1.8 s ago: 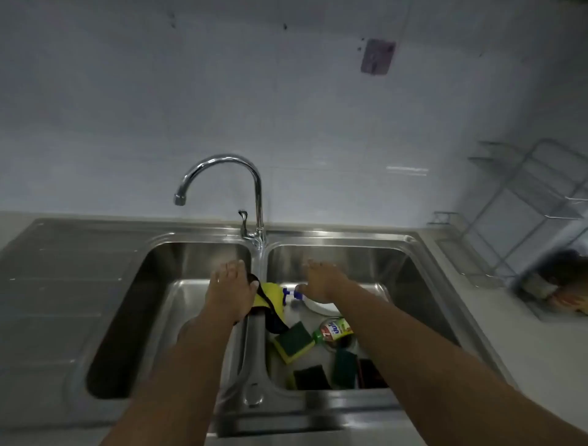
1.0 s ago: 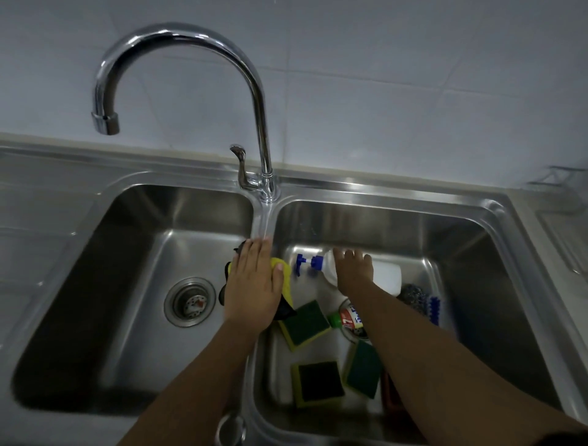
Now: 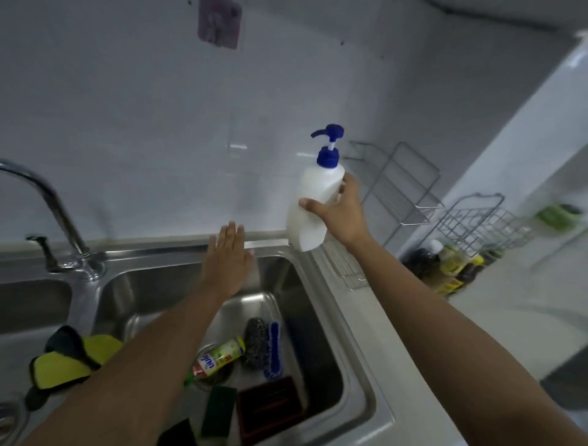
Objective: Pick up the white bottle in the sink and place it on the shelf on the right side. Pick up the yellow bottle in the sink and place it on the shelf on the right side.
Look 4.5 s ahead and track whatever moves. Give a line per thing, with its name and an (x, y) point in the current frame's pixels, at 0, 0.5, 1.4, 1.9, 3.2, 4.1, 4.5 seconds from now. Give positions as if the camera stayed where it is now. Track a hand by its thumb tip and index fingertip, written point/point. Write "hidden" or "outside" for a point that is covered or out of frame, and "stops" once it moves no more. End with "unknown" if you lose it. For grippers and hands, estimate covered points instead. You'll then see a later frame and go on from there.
white pump bottle: (315, 202) (411, 116) (387, 137) (380, 130) stops
yellow dish soap bottle: (217, 359) (217, 359) (217, 359) (217, 359) (217, 359) (215, 357) (240, 308)
left hand: (251, 247)/(239, 223) (331, 232)/(321, 213) (339, 239)/(329, 222) (339, 239)/(329, 222) (127, 344)/(108, 315) (106, 361)/(90, 332) (158, 317)/(144, 287)
right hand: (301, 200)/(334, 172) (393, 115)/(438, 90) (381, 123)/(412, 117) (371, 118)/(401, 117) (216, 350)/(215, 318) (197, 374)/(201, 349) (224, 313)/(243, 295)

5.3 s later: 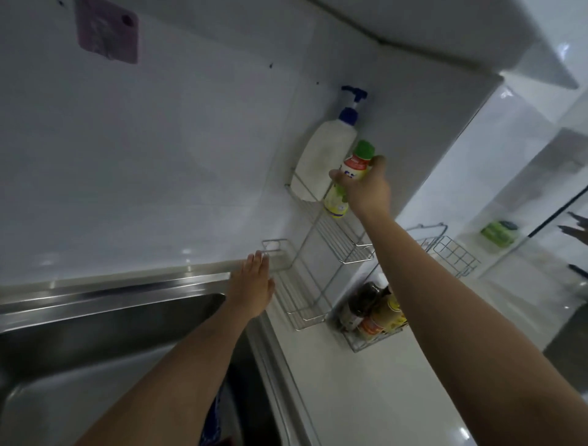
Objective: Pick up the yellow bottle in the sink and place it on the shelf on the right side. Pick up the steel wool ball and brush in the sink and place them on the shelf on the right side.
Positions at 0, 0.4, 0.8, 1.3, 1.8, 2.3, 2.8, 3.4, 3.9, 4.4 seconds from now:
yellow dish soap bottle: (348, 180) (338, 193) (325, 183) (324, 179) stops
steel wool ball: (184, 402) (184, 402) (184, 402) (184, 402) (184, 402) (184, 402) (176, 392) (182, 372) (253, 259) (363, 196)
blue scrub brush: (212, 421) (212, 421) (212, 421) (212, 421) (212, 421) (212, 421) (213, 389) (213, 375) (281, 270) (393, 203)
left hand: (273, 277)/(265, 252) (288, 286)/(281, 267) (288, 285)/(282, 265) (288, 285)/(281, 264) (243, 304)/(236, 277) (183, 415)/(180, 376) (173, 431)/(176, 399) (174, 400)/(178, 377) (247, 291)/(253, 266) (362, 214)/(363, 197)
right hand: (331, 169)/(359, 167) (325, 187)/(341, 186) (313, 180)/(326, 178) (309, 177)/(320, 181) (279, 251)/(293, 220) (212, 408)/(214, 374) (191, 444)/(205, 388) (207, 387)/(208, 374) (277, 277)/(274, 256) (384, 219)/(373, 197)

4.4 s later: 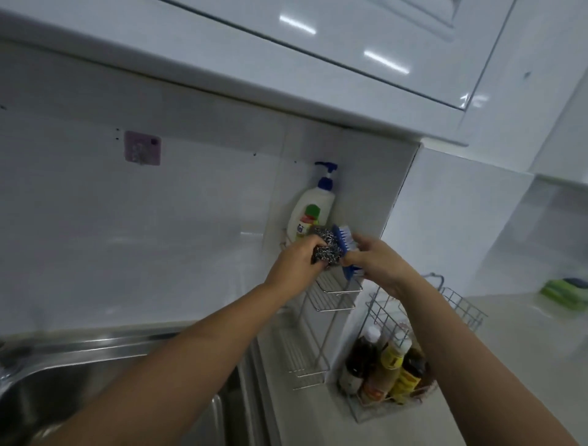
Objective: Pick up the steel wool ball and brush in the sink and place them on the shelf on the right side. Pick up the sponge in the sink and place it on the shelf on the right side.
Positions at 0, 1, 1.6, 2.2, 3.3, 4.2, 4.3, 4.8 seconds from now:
steel wool ball: (325, 246) (318, 273) (321, 276) (319, 281) stops
blue scrub brush: (346, 250) (334, 270) (338, 275) (341, 285) stops
yellow and green sponge: outside outside outside outside outside (178, 368) (218, 337) (290, 323)
left hand: (326, 262)/(326, 248) (329, 281)/(318, 285) (324, 286)/(324, 274) (300, 321)/(301, 290) outside (100, 401)/(93, 368) (150, 378)/(142, 350) (263, 353)/(252, 334)
right hand: (343, 265)/(336, 247) (342, 277)/(346, 280) (349, 284)/(351, 296) (319, 336)/(337, 301) outside (164, 389)/(190, 363) (206, 352)/(230, 330) (286, 334)/(293, 322)

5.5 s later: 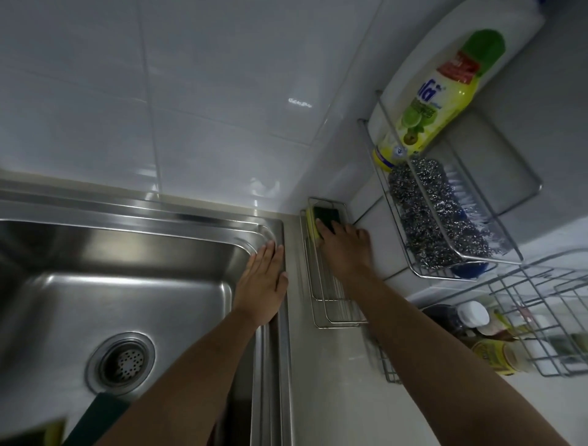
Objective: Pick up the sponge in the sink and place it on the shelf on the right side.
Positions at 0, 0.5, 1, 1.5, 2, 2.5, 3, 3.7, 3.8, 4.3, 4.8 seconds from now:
yellow and dark green sponge: (37, 436) (37, 436) (37, 436) (37, 436) outside (81, 350) (313, 231) (330, 218) (330, 219) (328, 224) (328, 224)
yellow and green sponge: (96, 420) (96, 420) (96, 420) (96, 420) (96, 420) (96, 420) (96, 420) (96, 420) (96, 420) (96, 420) (91, 431)
left hand: (283, 270)/(277, 242) (284, 272)/(276, 245) (199, 325)/(190, 286) outside outside outside (237, 327)/(230, 290) (287, 304)/(276, 271) (287, 304)/(276, 270) (270, 316)/(259, 280) outside/(87, 414)
right hand: (321, 238)/(320, 217) (324, 240)/(327, 221) (269, 286)/(276, 261) outside/(22, 423) outside (65, 387)/(91, 330) (299, 248)/(319, 225) (321, 228)/(335, 216) (321, 229)/(335, 216) (326, 253)/(338, 227) (149, 424)/(163, 359)

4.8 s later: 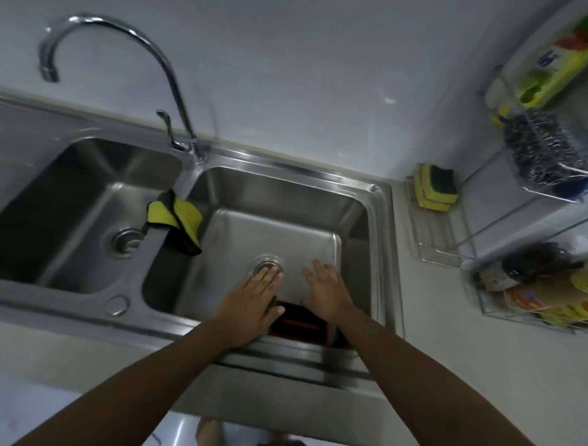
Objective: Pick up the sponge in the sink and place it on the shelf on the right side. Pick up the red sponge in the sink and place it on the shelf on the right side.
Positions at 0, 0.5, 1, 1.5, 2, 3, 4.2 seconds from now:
yellow and green sponge: (256, 305) (253, 310) (251, 292) (337, 236) (441, 168) (447, 173) (450, 174)
red sponge with black handle: (300, 324) (300, 324) (300, 324) (300, 324) (300, 324) (300, 324) (292, 307)
left hand: (282, 305)/(279, 272) (225, 344)/(229, 322) (229, 340)/(235, 307) (273, 306)/(274, 269) (387, 228)/(377, 204) (385, 235)/(375, 213) (263, 354)/(272, 323)
right hand: (299, 300)/(305, 266) (262, 313)/(246, 292) (256, 306)/(258, 275) (332, 237)/(346, 222) (430, 168)/(446, 164) (446, 187)/(451, 172) (296, 310)/(300, 303)

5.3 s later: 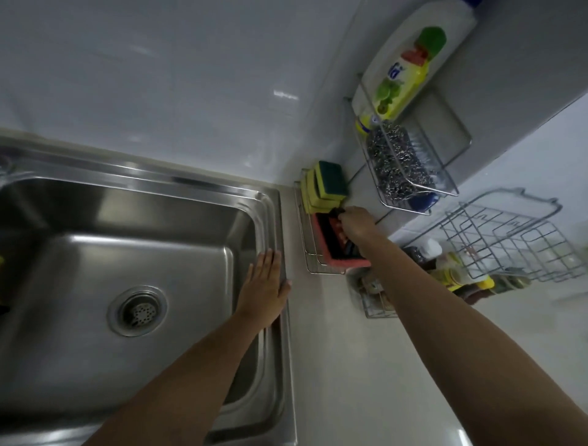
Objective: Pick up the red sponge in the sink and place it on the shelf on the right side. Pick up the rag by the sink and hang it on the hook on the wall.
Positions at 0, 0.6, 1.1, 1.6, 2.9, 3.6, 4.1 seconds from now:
red sponge with black handle: (339, 239) (319, 242) (322, 240) stops
left hand: (287, 278)/(276, 250) (285, 278)/(276, 247) (287, 278)/(276, 249) (230, 270)/(224, 236) outside outside outside
right hand: (339, 218)/(333, 219) (332, 227)/(332, 214) (339, 263)/(339, 237) (276, 280)/(295, 251) outside outside outside

